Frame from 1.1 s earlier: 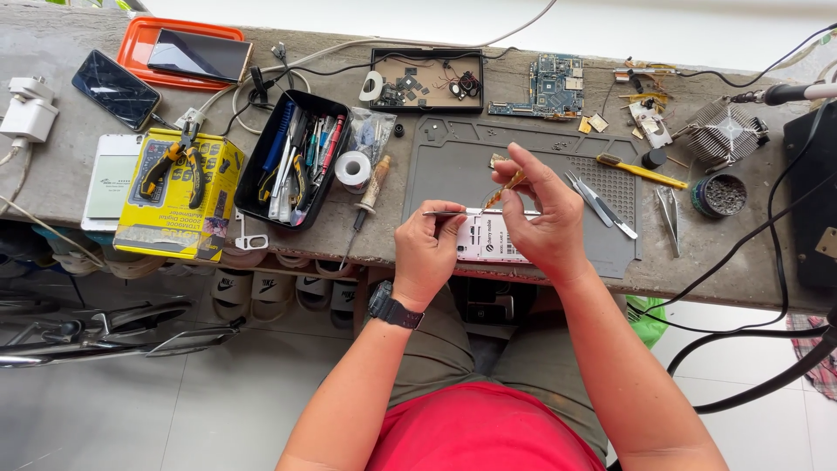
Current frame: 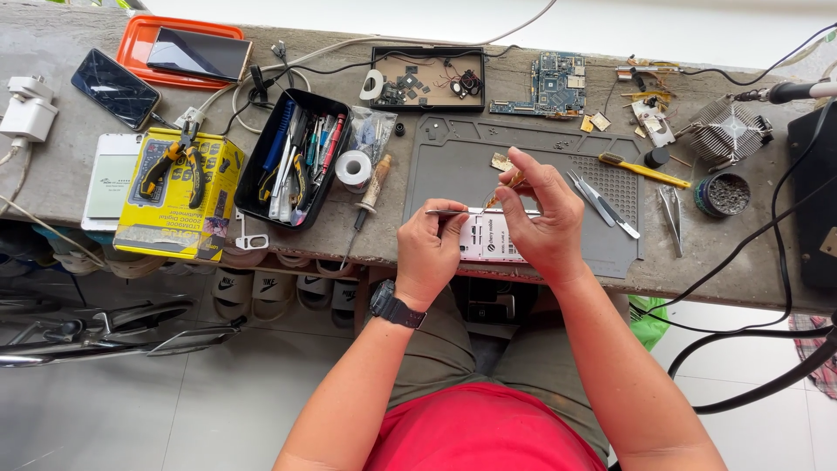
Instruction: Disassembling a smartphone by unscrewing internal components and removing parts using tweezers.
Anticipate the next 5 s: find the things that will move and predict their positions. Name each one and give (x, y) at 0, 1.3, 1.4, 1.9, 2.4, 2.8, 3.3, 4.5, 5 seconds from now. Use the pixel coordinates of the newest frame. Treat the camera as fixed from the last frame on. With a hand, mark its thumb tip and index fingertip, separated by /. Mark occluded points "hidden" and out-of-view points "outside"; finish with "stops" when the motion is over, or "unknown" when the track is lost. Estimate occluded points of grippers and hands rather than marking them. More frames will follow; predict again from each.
gold precision screwdriver: (505, 188) (503, 190) (504, 190) (502, 189) (503, 187) (502, 188) (523, 177) (523, 200) (542, 202)
right hand: (501, 188)/(515, 151) (496, 192)/(505, 157) (493, 193)/(503, 157) (498, 190)/(505, 157) (499, 189)/(510, 154) (496, 190)/(507, 152) (514, 182)/(542, 138) (509, 202)/(507, 199) (525, 199)/(518, 195)

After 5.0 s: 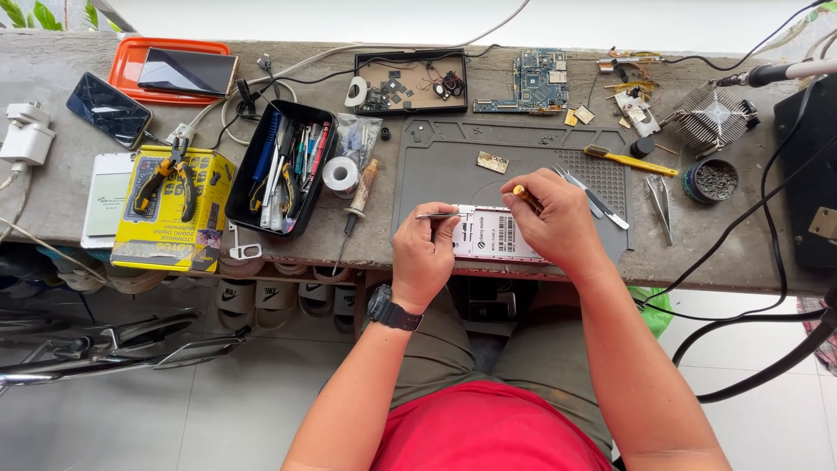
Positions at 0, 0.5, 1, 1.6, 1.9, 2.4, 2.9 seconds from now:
gold precision screwdriver: (527, 198) (526, 198) (530, 197) (533, 198) (542, 167) (531, 182) (506, 204)
dark metal tweezers: (437, 216) (438, 214) (429, 179) (454, 108) (414, 155) (447, 209) (442, 208)
left hand: (454, 215)/(450, 213) (456, 215)/(451, 213) (452, 178)/(446, 178) (469, 113)/(462, 113) (437, 159)/(436, 157) (468, 259)/(445, 235) (464, 252)/(457, 199)
right hand: (510, 195)/(503, 192) (510, 196)/(503, 192) (522, 199)/(518, 192) (523, 197)/(521, 185) (533, 179)/(528, 158) (518, 196)/(515, 173) (496, 243)/(503, 203)

